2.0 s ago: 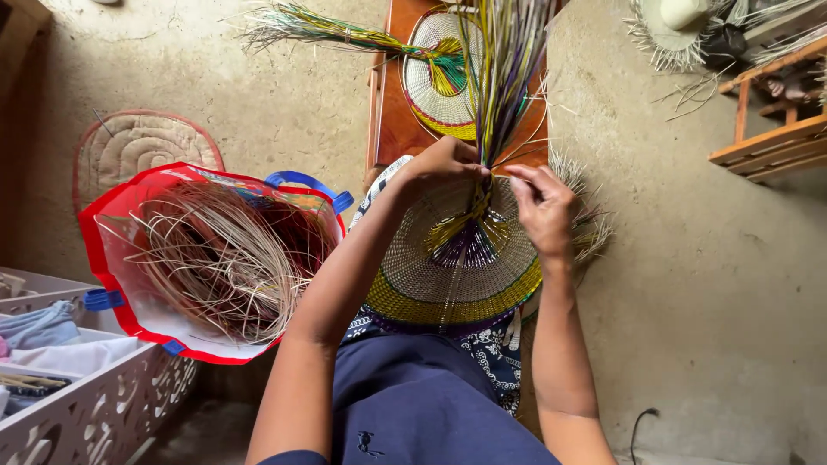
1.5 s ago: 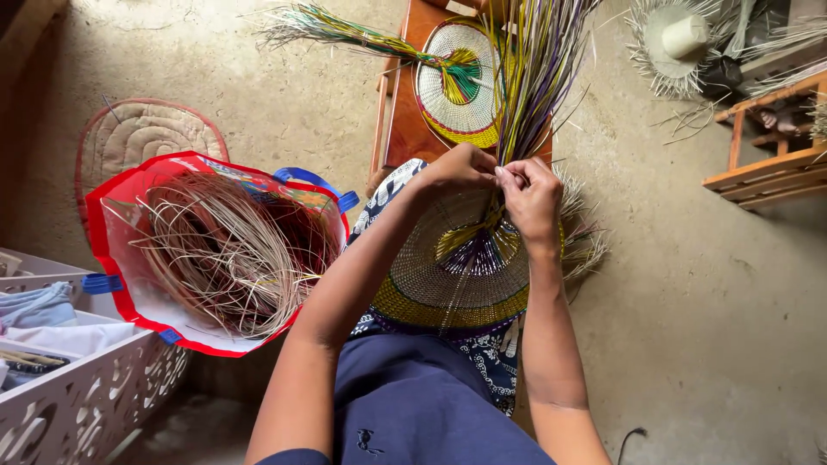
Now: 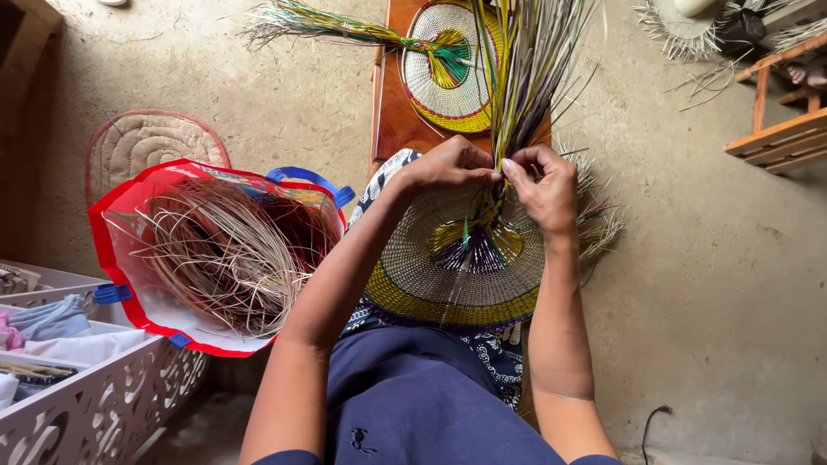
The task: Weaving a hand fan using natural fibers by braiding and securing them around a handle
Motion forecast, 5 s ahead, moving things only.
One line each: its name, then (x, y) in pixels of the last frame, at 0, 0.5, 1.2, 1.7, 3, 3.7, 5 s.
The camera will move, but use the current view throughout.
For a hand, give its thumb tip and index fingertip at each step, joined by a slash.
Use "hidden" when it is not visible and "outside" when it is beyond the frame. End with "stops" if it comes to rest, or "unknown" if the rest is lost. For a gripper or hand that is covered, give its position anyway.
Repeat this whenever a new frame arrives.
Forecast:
woven fan with purple and yellow center: (476, 238) (476, 239) (475, 241) (489, 238) (547, 283) stops
left hand: (493, 182)/(494, 182) (493, 181)/(497, 182) (491, 179)/(484, 187) (516, 171)/(503, 179) (594, 256)/(598, 245) (596, 250)/(596, 248) (576, 240)/(579, 244)
right hand: (502, 163)/(509, 164) (512, 172)/(514, 173) (494, 203)/(493, 205) (565, 212)/(571, 193) (624, 250)/(620, 241) (615, 230)/(609, 239) (592, 232)/(597, 226)

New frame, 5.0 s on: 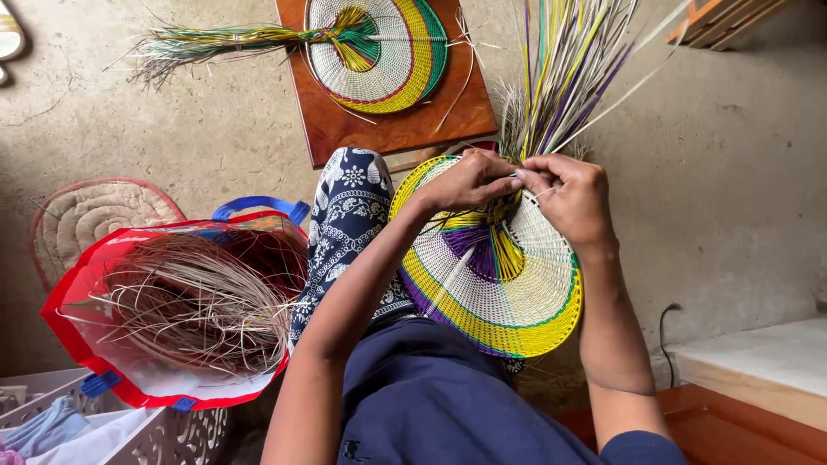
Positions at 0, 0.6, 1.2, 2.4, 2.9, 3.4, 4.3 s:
woven fan with purple and yellow center: (491, 238) (487, 235) (482, 237) (427, 247) stops
left hand: (514, 183)/(520, 184) (511, 181)/(514, 182) (497, 177)/(502, 177) (403, 182)/(406, 188) (406, 191)/(408, 199) (395, 179)/(390, 208) (405, 187)/(413, 184)
right hand: (520, 174)/(522, 166) (520, 176)/(527, 177) (499, 255)/(510, 262) (459, 242)/(470, 254) (416, 180)/(404, 176) (411, 171)/(400, 169) (422, 208)/(422, 213)

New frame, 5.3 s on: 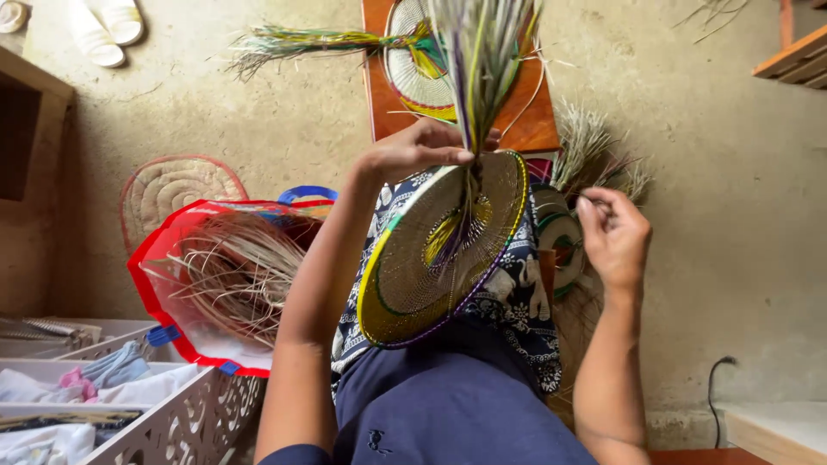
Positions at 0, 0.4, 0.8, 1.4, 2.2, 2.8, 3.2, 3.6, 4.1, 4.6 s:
woven fan with purple and yellow center: (457, 230) (475, 222) (479, 212) (474, 217) (474, 218) (464, 217) stops
left hand: (470, 157)/(485, 149) (492, 160)/(498, 156) (494, 153)/(497, 159) (489, 152)/(486, 166) (483, 152)/(497, 156) (483, 146)/(497, 152) (478, 159)/(491, 156) (482, 163)/(497, 157) (482, 163)/(495, 159) (485, 150)/(478, 170)
right hand: (582, 204)/(584, 198) (511, 140)/(528, 141) (512, 136)/(523, 152) (501, 142)/(524, 145) (504, 137)/(497, 135) (474, 185)/(480, 188) (475, 208)/(477, 212) (491, 144)/(502, 154) (502, 147)/(504, 154) (501, 143)/(508, 147)

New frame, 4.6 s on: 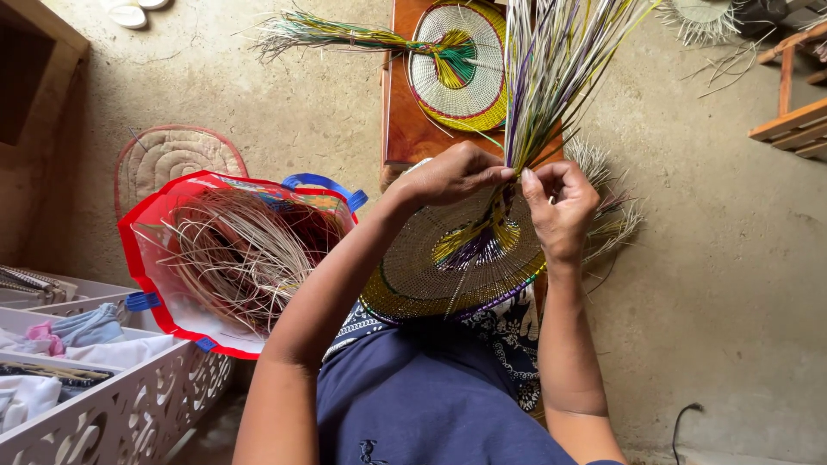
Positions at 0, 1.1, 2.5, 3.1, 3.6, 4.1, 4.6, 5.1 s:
woven fan with purple and yellow center: (478, 238) (473, 238) (472, 238) (465, 235) (462, 228) (464, 232) (465, 231) (487, 240)
left hand: (508, 177)/(497, 195) (497, 187)/(495, 189) (496, 174)/(475, 192) (477, 174)/(481, 178) (469, 163)/(477, 166) (476, 169)/(484, 171) (479, 169)/(476, 173) (512, 179)/(513, 183)
right hand: (524, 172)/(529, 178) (511, 187)/(532, 172) (506, 177)/(510, 173) (480, 211)/(480, 214) (445, 289)/(449, 291) (502, 197)/(503, 177) (454, 226)/(449, 216) (536, 169)/(535, 160)

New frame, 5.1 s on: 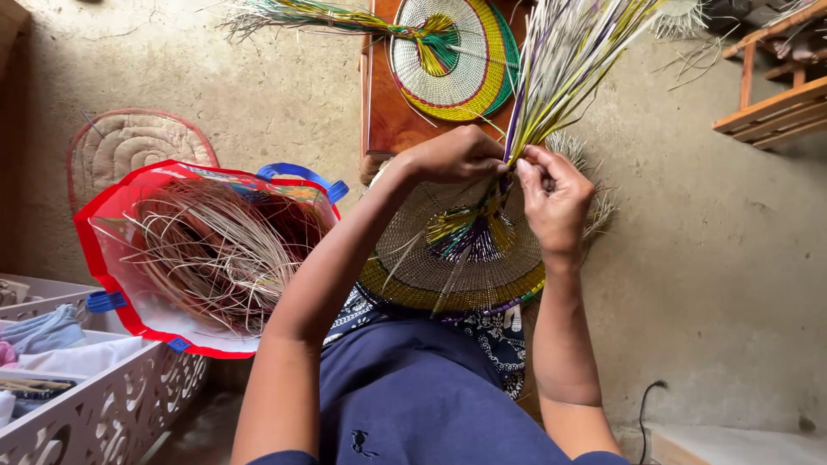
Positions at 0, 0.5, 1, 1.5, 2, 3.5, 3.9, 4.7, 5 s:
right hand: (522, 159)/(522, 150) (523, 162)/(530, 165) (514, 162)/(516, 159) (507, 150)/(522, 154) (524, 163)/(522, 171) (501, 166)/(502, 153) (521, 150)/(516, 158) (532, 159)/(525, 168) (530, 157)/(527, 156)

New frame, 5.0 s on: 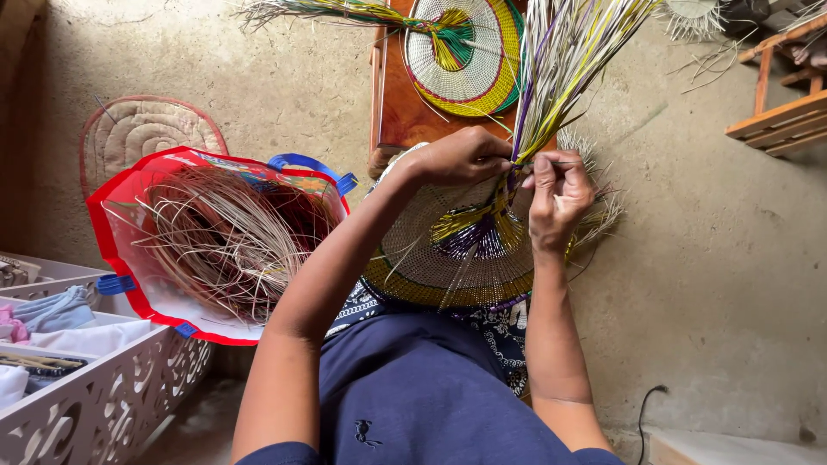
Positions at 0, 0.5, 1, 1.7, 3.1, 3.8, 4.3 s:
left hand: (503, 167)/(509, 172) (502, 166)/(508, 171) (502, 170)/(506, 174) (517, 175)/(504, 183) (520, 183)/(492, 188) (513, 169)/(490, 179) (504, 175)/(500, 178)
right hand: (541, 155)/(538, 154) (522, 151)/(531, 151) (506, 194)/(503, 191) (519, 281)/(516, 233) (525, 183)/(535, 177) (525, 182)/(533, 167) (555, 164)/(540, 166)

